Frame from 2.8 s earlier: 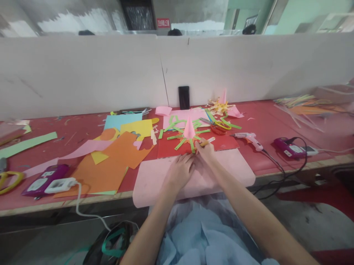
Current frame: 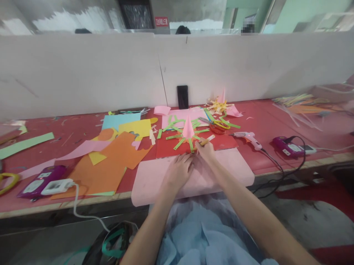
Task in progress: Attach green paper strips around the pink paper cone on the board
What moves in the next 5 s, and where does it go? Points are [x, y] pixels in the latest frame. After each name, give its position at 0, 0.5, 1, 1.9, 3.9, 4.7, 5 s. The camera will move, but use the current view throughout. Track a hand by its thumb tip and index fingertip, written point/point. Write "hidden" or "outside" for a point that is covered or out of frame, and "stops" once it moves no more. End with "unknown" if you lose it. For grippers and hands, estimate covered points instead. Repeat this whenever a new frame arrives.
left hand: [192, 164]/[195, 159] [193, 164]/[196, 159] [192, 164]/[195, 159] [190, 163]/[192, 156] [187, 161]/[186, 152] [188, 160]/[185, 151] [186, 160]/[183, 151]
right hand: [196, 142]/[200, 147] [197, 143]/[200, 147] [196, 142]/[200, 147] [206, 137]/[204, 136] [204, 142]/[202, 139] unknown

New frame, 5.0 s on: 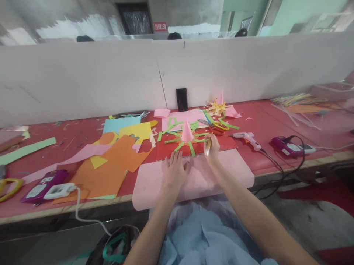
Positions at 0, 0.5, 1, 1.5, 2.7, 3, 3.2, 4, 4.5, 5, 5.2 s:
white marker pen: [208, 147] [200, 152] [210, 138] [205, 138] [203, 137] [203, 137] [203, 137] [206, 138] [206, 137] [208, 142] [207, 141]
left hand: [187, 162]/[183, 152] [193, 167]/[193, 155] [194, 168]/[195, 159] stops
right hand: [207, 143]/[205, 139] [197, 148]/[193, 147] [196, 134]/[193, 141] [193, 137]/[195, 142] [194, 138]/[196, 144] [193, 138]/[196, 144] [194, 138]/[195, 143] [195, 139]/[198, 145] [195, 140]/[200, 145] [196, 142]/[200, 147] [196, 142]/[200, 148]

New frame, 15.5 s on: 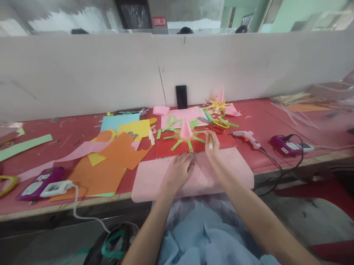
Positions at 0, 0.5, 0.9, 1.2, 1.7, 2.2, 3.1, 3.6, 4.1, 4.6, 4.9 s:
white marker pen: [211, 142] [208, 143] [208, 139] stops
right hand: [207, 135]/[205, 133] [203, 135]/[201, 133] [193, 139]/[197, 142] [191, 140]/[198, 144] [191, 142]/[196, 145] [191, 142]/[196, 145] stops

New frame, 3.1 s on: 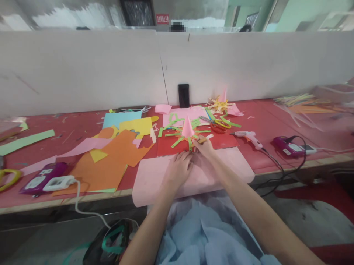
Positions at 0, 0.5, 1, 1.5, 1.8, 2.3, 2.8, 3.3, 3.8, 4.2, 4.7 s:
white marker pen: [206, 138] [206, 138] [207, 138] [207, 138] [207, 138] [207, 138] [207, 137] [208, 137] [215, 137] [208, 138] [207, 138]
right hand: [192, 140]/[197, 144] [192, 141]/[198, 144] [194, 140]/[199, 144] [194, 140]/[199, 144] [195, 141]/[200, 144] [195, 140]/[200, 144] [195, 140]/[200, 144] [197, 139]/[201, 143] [199, 134]/[202, 140] [194, 139]/[200, 144] [194, 140]/[199, 144]

